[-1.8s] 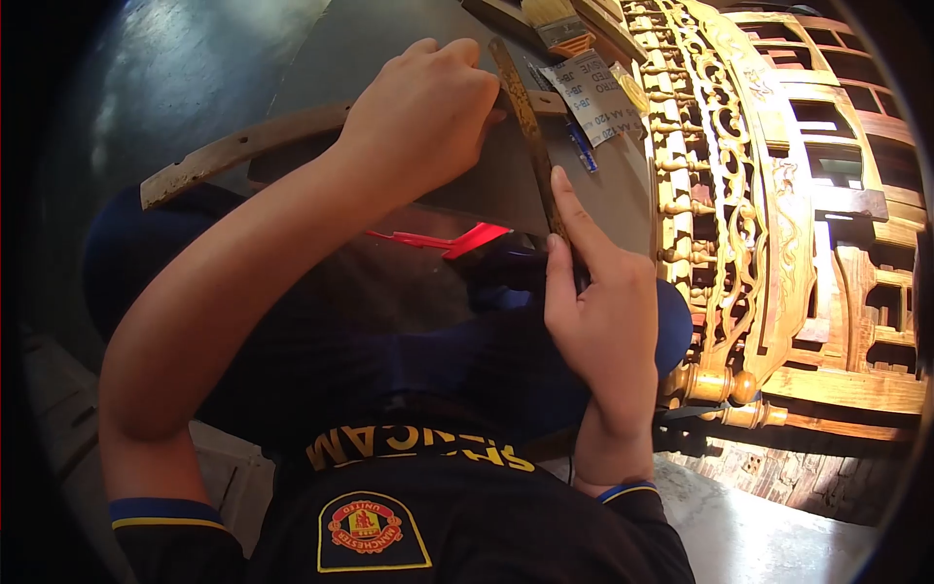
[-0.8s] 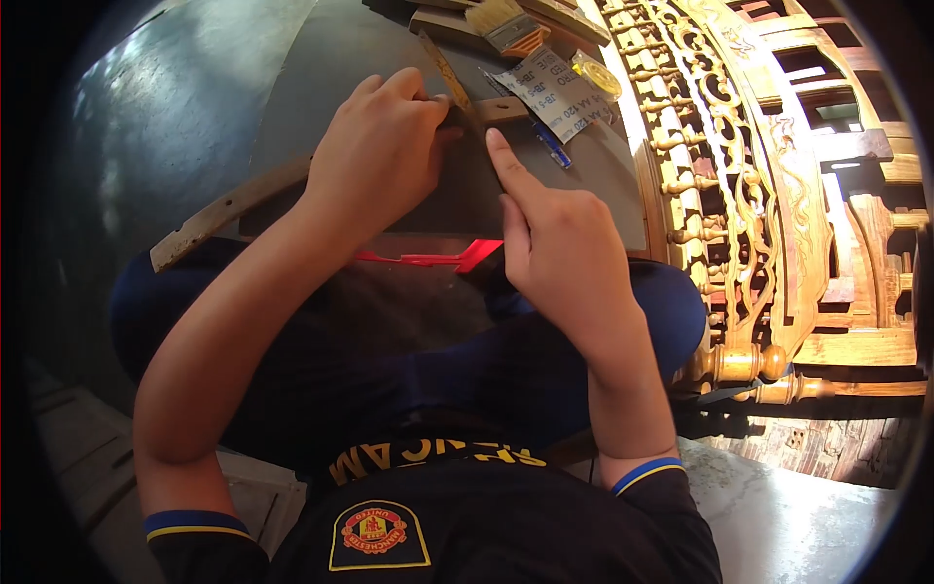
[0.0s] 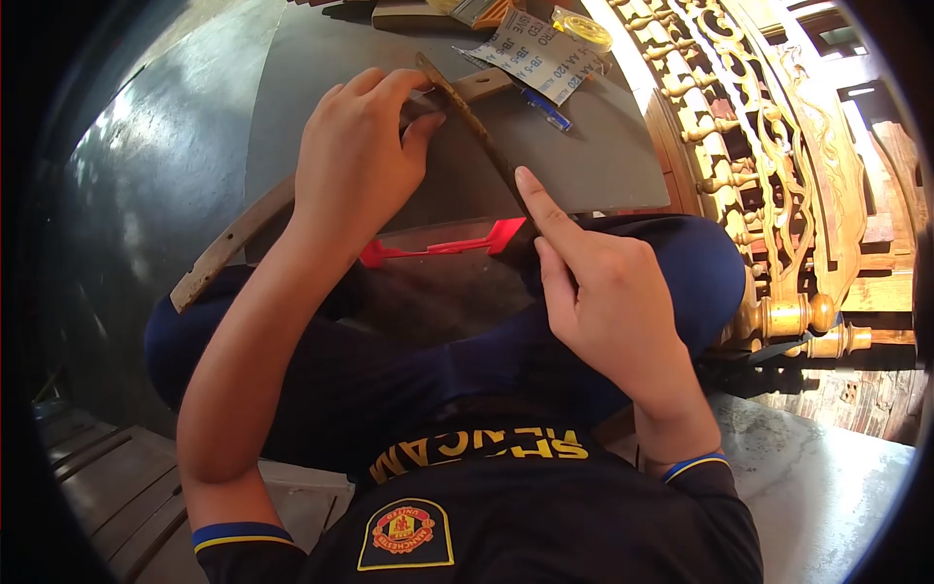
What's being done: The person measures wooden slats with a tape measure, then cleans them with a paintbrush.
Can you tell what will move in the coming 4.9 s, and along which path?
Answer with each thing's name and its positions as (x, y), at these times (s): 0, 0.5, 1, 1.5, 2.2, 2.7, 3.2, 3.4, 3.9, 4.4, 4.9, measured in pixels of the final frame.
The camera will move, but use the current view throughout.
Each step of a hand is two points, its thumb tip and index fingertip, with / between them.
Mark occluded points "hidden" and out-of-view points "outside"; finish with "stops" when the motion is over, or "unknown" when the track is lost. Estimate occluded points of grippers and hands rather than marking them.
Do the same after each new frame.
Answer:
rusty yellow hacksaw blade: (498, 161) (496, 156) (473, 126) (454, 104) (489, 152) (476, 137) (457, 114) (485, 142) (485, 153) (490, 153) (497, 150)
left hand: (427, 117)/(420, 83) (430, 112)/(410, 60) (429, 115)/(409, 79) (427, 112)/(410, 98) (429, 111)/(408, 98) (429, 114)/(408, 98) (430, 113)/(406, 98) (430, 114)/(409, 97) (428, 114)/(409, 103) (428, 110)/(408, 96) (426, 108)/(407, 94)
right hand: (538, 247)/(514, 167) (539, 232)/(510, 160) (529, 224)/(503, 140) (505, 176)/(472, 116) (532, 232)/(502, 163) (526, 211)/(491, 143) (511, 181)/(473, 117) (529, 207)/(494, 143) (529, 232)/(498, 166) (534, 238)/(510, 167) (544, 231)/(512, 161)

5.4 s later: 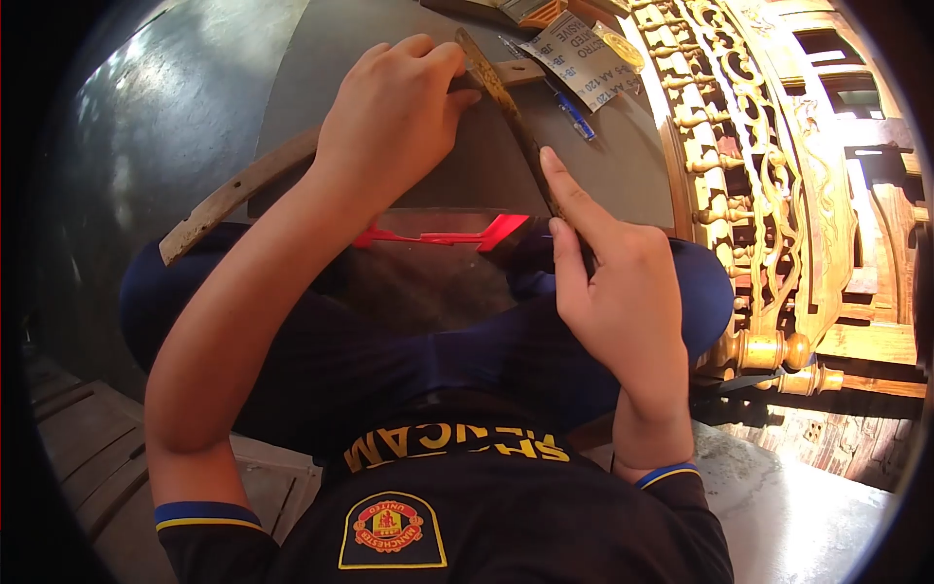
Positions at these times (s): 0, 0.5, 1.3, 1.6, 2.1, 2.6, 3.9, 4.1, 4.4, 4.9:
rusty yellow hacksaw blade: (525, 139) (517, 121) (517, 127) (493, 85) (494, 84) (501, 88) (500, 82) (532, 132) (506, 85) (503, 81)
right hand: (556, 218)/(537, 147) (549, 200)/(528, 128) (549, 215)/(536, 138) (535, 163)/(516, 97) (531, 156)/(509, 92) (539, 161)/(521, 94) (541, 155)/(524, 87) (563, 215)/(545, 143) (546, 157)/(521, 90) (544, 157)/(524, 89)

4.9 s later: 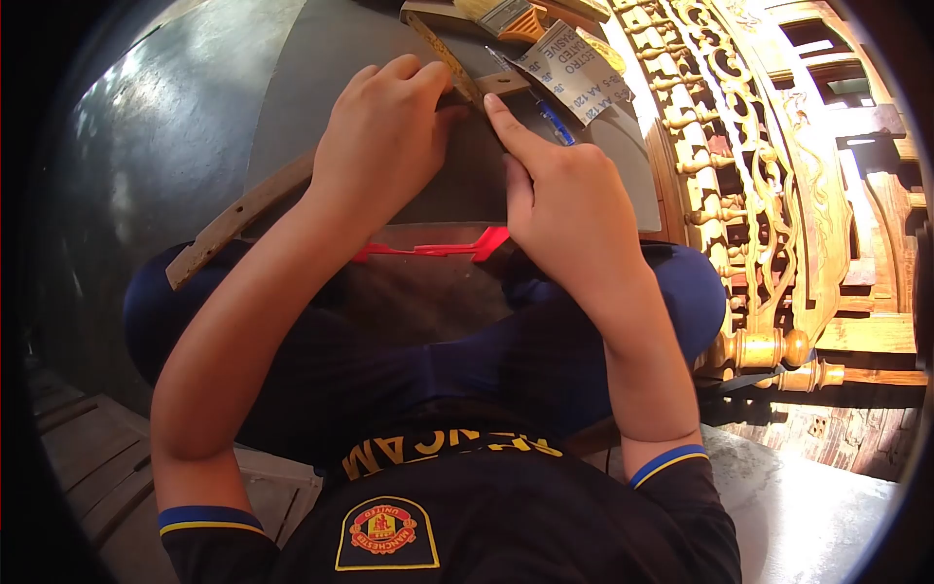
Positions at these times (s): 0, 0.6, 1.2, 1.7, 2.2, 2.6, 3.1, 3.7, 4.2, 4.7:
curved wooden slat: (301, 169) (302, 169) (300, 169) (417, 108) (447, 173) (475, 164) (355, 76) (328, 97) (313, 70) (328, 47)
rusty yellow hacksaw blade: (477, 101) (505, 138) (554, 207) (556, 98) (536, 154) stops
paintbrush with orange handle: (512, 16) (512, 16) (512, 16) (512, 16) (512, 16) (512, 16) (496, 9) outside outside (435, 54)
left hand: (449, 109)/(435, 92) (449, 109)/(435, 92) (449, 104)/(431, 91) (398, 131)/(399, 102) (416, 199)/(437, 144) (426, 228)/(481, 136) (363, 91)/(364, 52) (339, 111)/(326, 95) (327, 75)/(320, 49) (323, 67)/(315, 42)
right hand: (519, 173)/(498, 108) (541, 212)/(517, 148) (612, 300)/(598, 228) (597, 146)/(587, 74) (561, 146)/(560, 129) (581, 80)/(579, 77) (525, 33)/outside outside outside (493, 54)/(490, 26)

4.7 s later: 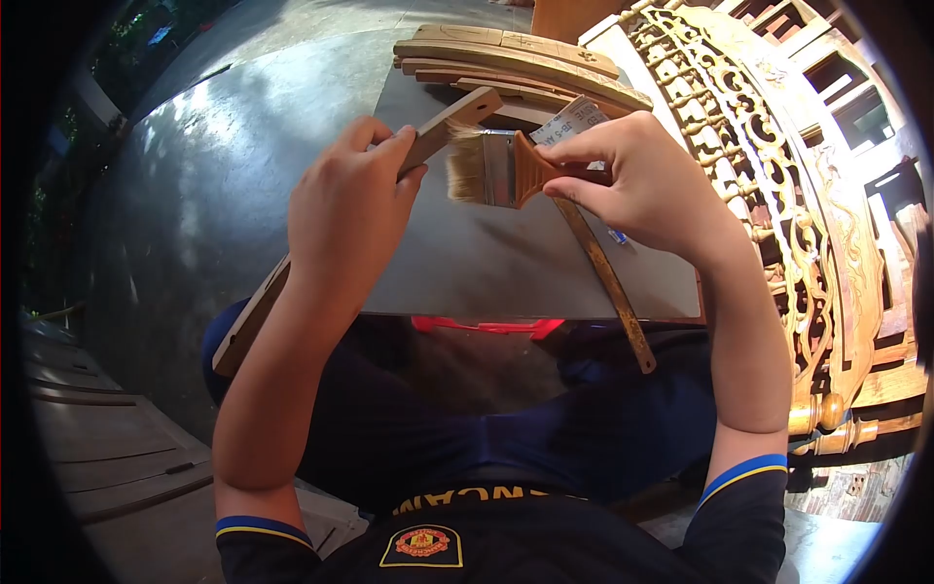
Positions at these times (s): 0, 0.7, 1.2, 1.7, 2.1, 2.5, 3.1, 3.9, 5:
curved wooden slat: (417, 147) (457, 130) (515, 175) (513, 241) (494, 210) (483, 207) (328, 296) (348, 277) (358, 273)
rusty yellow hacksaw blade: (594, 253) (594, 253) (594, 253) (594, 253) (594, 253) (588, 244) (562, 192) (519, 204) (531, 218)
paintbrush with orange handle: (511, 168) (547, 93) (567, 57) (548, 39) (554, 57) stops
left hand: (414, 166)/(406, 141) (426, 169)/(457, 118) (458, 222)/(506, 182) (485, 269)/(534, 244) (465, 243)/(485, 216) (474, 227)/(474, 205) (473, 219)/(467, 195) (490, 211)/(486, 189) (490, 210)/(478, 191)
right hand: (557, 171)/(554, 141) (580, 124)/(583, 80) (595, 90)/(590, 56) (585, 64)/(583, 50) (603, 140)/(612, 132) (599, 267)/(607, 239) (602, 249)/(599, 213) (560, 282)/(536, 209) (567, 294)/(538, 222)

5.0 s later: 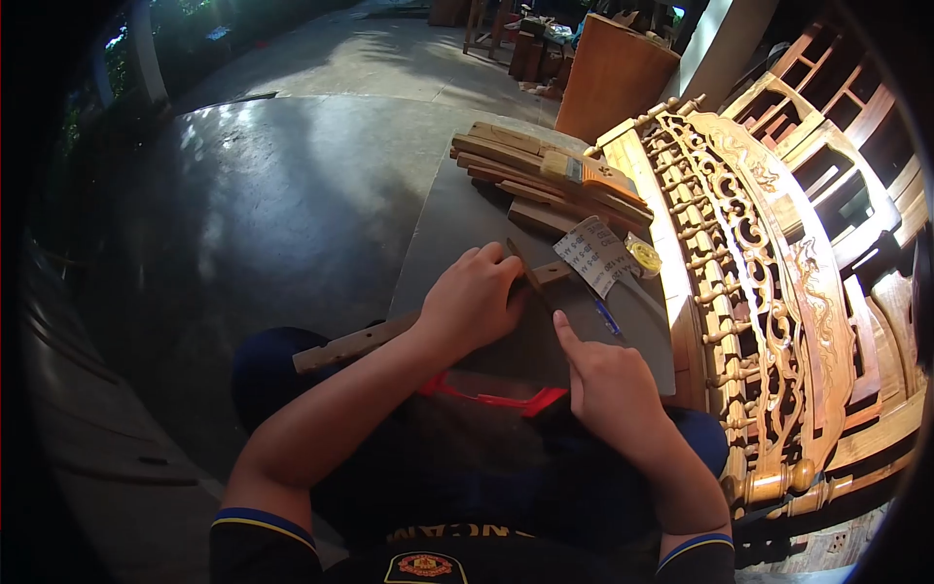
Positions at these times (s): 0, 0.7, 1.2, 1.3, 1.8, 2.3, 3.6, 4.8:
rusty yellow hacksaw blade: (547, 305) (544, 297) (542, 289) (534, 276) (550, 304) (543, 292) (544, 284) (543, 279)
left hand: (517, 295)/(510, 278) (517, 292)/(513, 275) (518, 289)/(513, 274) (518, 289)/(512, 273) (518, 287)/(512, 273) (519, 289)/(513, 275) (524, 286)/(516, 251) (523, 285)/(515, 262)
right hand: (570, 365)/(554, 309) (570, 357)/(553, 303) (566, 349)/(551, 296) (560, 338)/(545, 286) (575, 355)/(556, 304) (567, 347)/(550, 297) (572, 349)/(556, 298) (569, 339)/(555, 290)

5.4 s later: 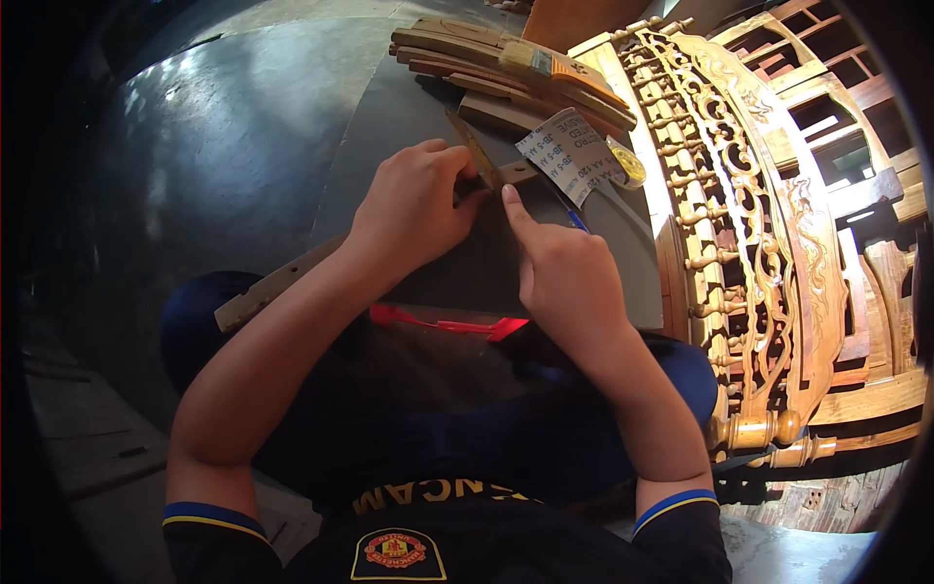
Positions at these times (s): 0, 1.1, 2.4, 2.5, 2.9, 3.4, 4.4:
rusty yellow hacksaw blade: (499, 185) (511, 200) (498, 182) (498, 181) (502, 185) (526, 216) (517, 202)
right hand: (530, 257)/(509, 194) (538, 249)/(516, 198) (529, 241)/(512, 197) (527, 234)/(510, 193) (531, 242)/(514, 198) (547, 264)/(527, 216) (543, 253)/(525, 208)

